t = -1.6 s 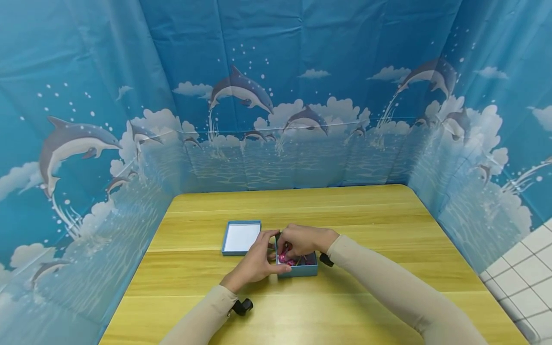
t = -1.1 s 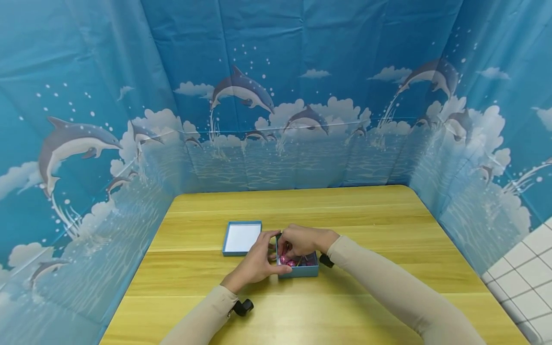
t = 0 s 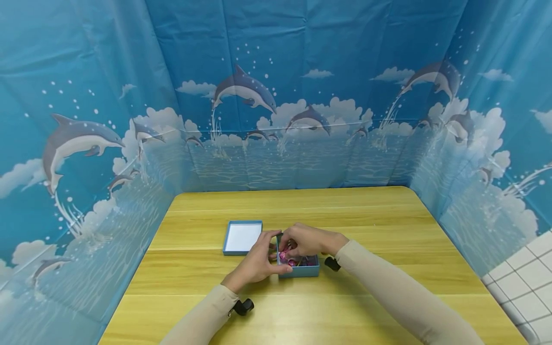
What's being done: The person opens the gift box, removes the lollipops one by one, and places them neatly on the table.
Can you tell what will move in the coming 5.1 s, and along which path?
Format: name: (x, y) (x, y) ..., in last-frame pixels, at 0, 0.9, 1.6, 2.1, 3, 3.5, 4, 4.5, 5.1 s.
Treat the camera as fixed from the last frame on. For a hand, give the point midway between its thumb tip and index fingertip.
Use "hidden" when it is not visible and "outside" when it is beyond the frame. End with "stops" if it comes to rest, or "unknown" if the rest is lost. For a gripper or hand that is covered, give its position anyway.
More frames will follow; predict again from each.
pink lollipop: (284, 256) (285, 251) (290, 248) (294, 246) (311, 245) (321, 246) (326, 250) (327, 254) (326, 256)
right hand: (290, 256) (292, 252) (297, 249) (302, 247) (317, 246) (328, 247) (334, 251) (335, 255) (334, 257)

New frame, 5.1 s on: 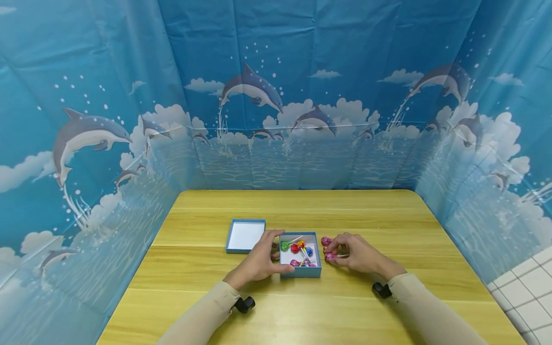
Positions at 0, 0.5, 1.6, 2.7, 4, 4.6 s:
right hand: (337, 258) (337, 259) (337, 250) (310, 240) (294, 255) (294, 255)

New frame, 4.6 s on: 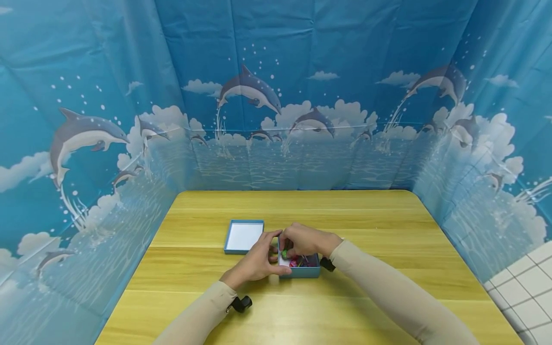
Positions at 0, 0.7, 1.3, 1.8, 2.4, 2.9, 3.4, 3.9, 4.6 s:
green lollipop: (285, 254) (285, 250) (292, 244) (298, 244) (307, 246) (314, 249) (321, 253) (326, 259) (328, 265)
right hand: (292, 255) (291, 250) (298, 244) (306, 245) (313, 247) (321, 251) (328, 254) (334, 261) (335, 266)

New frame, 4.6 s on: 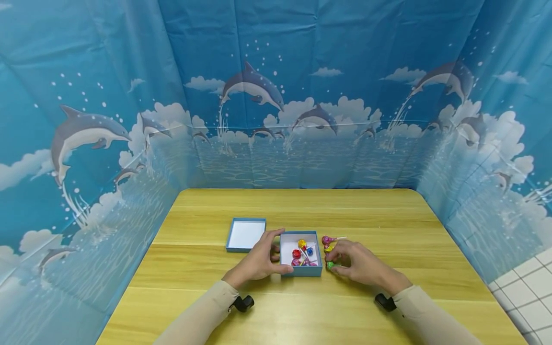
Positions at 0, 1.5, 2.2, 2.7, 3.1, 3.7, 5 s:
pink lollipop: (296, 263) (296, 263) (296, 263) (296, 263) (296, 263) (295, 261) (289, 243)
right hand: (338, 266) (335, 258) (318, 248) (305, 252) (301, 260) (300, 265) (295, 243)

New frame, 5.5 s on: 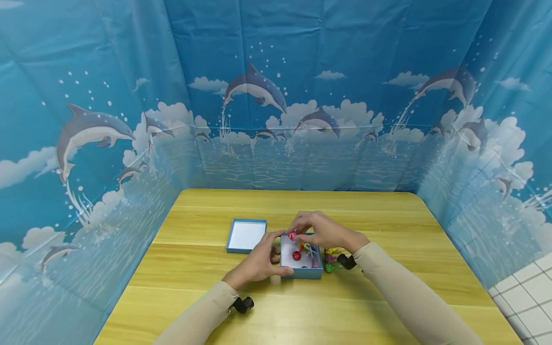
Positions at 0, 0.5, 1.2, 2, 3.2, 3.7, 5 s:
pink lollipop: (292, 236) (301, 237) (324, 249) (331, 269) (331, 277) stops
right hand: (299, 238) (307, 238) (330, 250) (338, 271) (338, 274) (322, 253) (305, 263)

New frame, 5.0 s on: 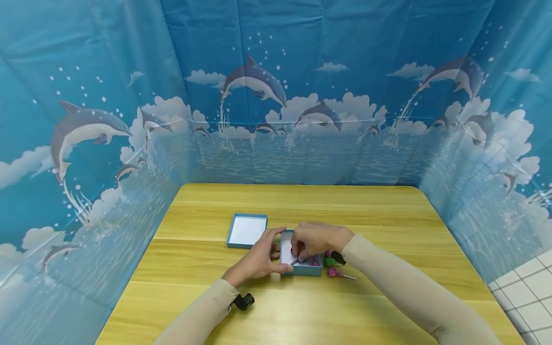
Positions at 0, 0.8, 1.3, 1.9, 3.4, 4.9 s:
small purple wrapped candy: (299, 260) (296, 255) (298, 248) (307, 234) (337, 219) (356, 233)
right hand: (305, 259) (306, 254) (307, 248) (316, 234) (341, 220) (357, 234)

